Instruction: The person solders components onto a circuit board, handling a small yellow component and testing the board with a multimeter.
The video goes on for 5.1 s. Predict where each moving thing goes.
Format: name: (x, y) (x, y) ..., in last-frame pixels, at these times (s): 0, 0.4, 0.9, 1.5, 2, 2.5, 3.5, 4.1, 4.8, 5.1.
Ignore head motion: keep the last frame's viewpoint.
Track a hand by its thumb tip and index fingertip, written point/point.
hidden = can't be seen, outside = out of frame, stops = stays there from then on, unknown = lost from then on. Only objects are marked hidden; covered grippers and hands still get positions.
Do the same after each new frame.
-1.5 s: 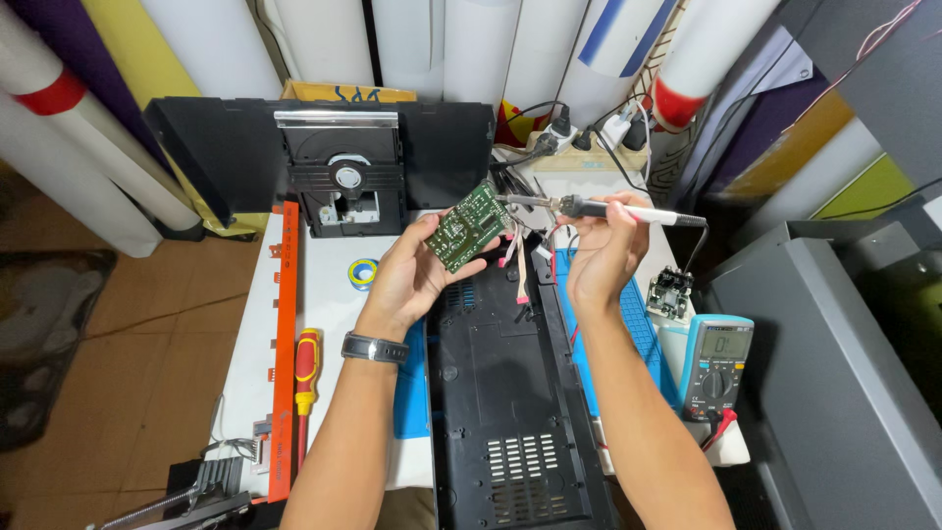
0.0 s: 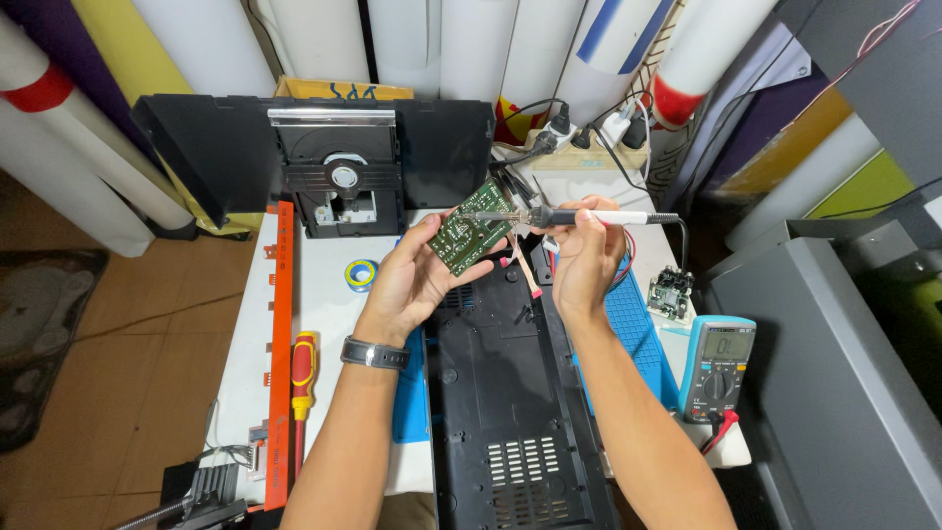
green circuit board: (471, 228) (472, 226) (471, 216) (472, 214) (473, 215) (471, 214) (485, 227) (491, 231) (484, 258) (487, 259)
white and black soldering iron: (574, 216) (572, 216) (567, 216) (573, 216) (574, 215) (570, 216) (605, 192) (597, 190) (600, 220) (607, 221)
left hand: (435, 213)/(470, 207) (434, 212)/(469, 206) (434, 210)/(467, 199) (432, 209)/(464, 195) (433, 211)/(465, 197) (433, 211)/(467, 195) (447, 216)/(480, 208) (454, 219)/(487, 212) (448, 226)/(476, 228) (455, 236)/(480, 238)
right hand: (585, 212)/(580, 204) (585, 211)/(580, 204) (578, 212)/(573, 206) (586, 210)/(578, 207) (587, 210)/(581, 205) (579, 212)/(572, 207) (619, 197)/(611, 182) (610, 197)/(600, 178) (613, 216)/(604, 208) (619, 216)/(615, 210)

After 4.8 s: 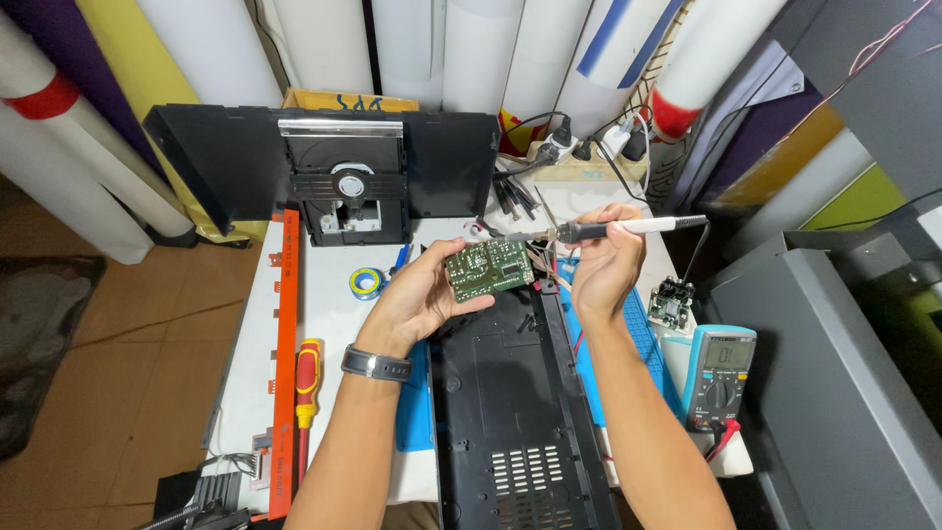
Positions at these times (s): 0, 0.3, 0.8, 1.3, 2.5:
white and black soldering iron: (603, 230) (611, 232) (603, 230) (601, 232) (560, 210)
right hand: (617, 227)/(608, 218) (622, 227)/(618, 221) (614, 225)/(610, 217) (613, 226)/(609, 219) (516, 236)/(547, 198)

